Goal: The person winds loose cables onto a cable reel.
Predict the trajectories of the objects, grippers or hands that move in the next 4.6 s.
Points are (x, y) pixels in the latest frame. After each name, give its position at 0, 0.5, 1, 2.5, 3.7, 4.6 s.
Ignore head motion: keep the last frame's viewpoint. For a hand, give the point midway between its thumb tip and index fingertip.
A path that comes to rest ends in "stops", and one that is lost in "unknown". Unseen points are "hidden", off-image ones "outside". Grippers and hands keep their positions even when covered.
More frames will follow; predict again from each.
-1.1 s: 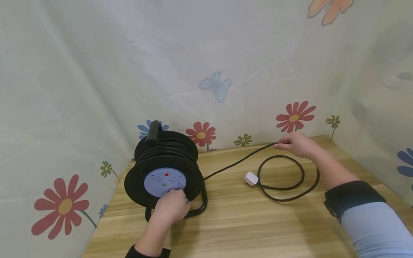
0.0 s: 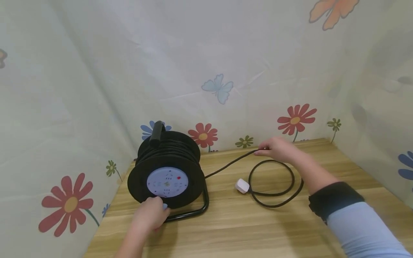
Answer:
black power cable with white plug: (274, 171) (263, 174) (249, 180) (236, 196) (253, 181) (274, 178)
left hand: (170, 212) (156, 210) (146, 204) (146, 178) stops
right hand: (259, 155) (246, 159) (234, 164) (213, 175) (248, 161) (271, 151)

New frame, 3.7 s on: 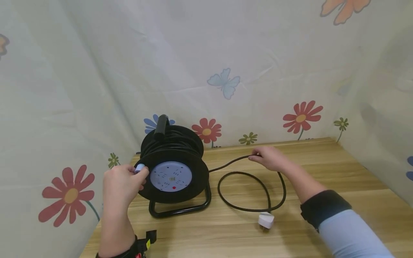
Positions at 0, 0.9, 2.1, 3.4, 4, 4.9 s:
black power cable with white plug: (257, 179) (278, 177) (278, 175) (265, 180) (255, 187) (242, 200)
left hand: (148, 173) (148, 173) (153, 168) (195, 170) (206, 179) (207, 188)
right hand: (252, 158) (276, 149) (273, 150) (246, 164) (231, 169) (220, 177)

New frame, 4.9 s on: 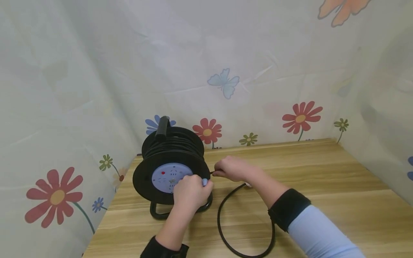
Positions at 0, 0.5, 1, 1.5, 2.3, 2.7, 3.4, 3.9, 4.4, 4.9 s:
black power cable with white plug: (242, 197) (251, 192) (275, 171) (276, 169) (270, 174) (262, 179) (246, 185) (239, 191) (236, 193) (248, 179)
left hand: (207, 185) (206, 187) (207, 188) (206, 189) (203, 200) (194, 207) (172, 205) (158, 204) (154, 204) (153, 203)
right hand: (220, 174) (240, 169) (264, 153) (268, 152) (258, 159) (250, 166) (230, 173) (219, 179) (217, 182) (240, 169)

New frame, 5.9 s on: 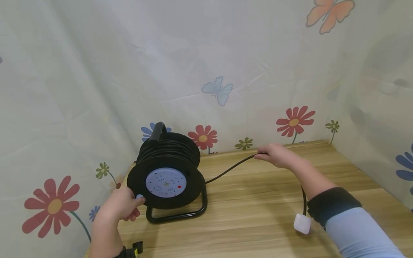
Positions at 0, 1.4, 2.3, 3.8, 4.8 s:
black power cable with white plug: (279, 166) (243, 179) (234, 180) (257, 164) (238, 166)
left hand: (147, 204) (149, 175) (160, 170) (156, 172) (178, 170)
right hand: (258, 159) (222, 171) (214, 175) (272, 165) (250, 168)

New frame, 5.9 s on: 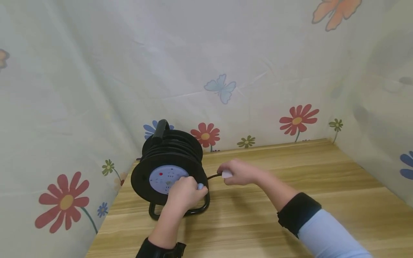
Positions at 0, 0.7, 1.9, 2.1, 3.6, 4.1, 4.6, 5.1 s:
black power cable with white plug: (223, 174) (209, 181) (201, 194) (196, 200) hidden hidden hidden hidden
left hand: (202, 190) (195, 201) (187, 204) (186, 205) (159, 205) (149, 199) (144, 194) (142, 183)
right hand: (224, 176) (210, 183) (208, 187) (208, 184) (205, 157) stops

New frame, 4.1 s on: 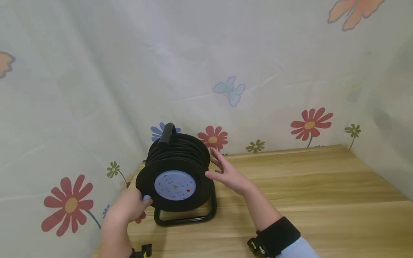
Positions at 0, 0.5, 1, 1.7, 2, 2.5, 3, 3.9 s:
black power cable with white plug: hidden hidden hidden (146, 160) (146, 155) (153, 143) (157, 138) (172, 137)
left hand: (154, 203) (149, 199) (147, 187) (164, 174) (174, 169) (191, 170) (196, 173) (199, 174)

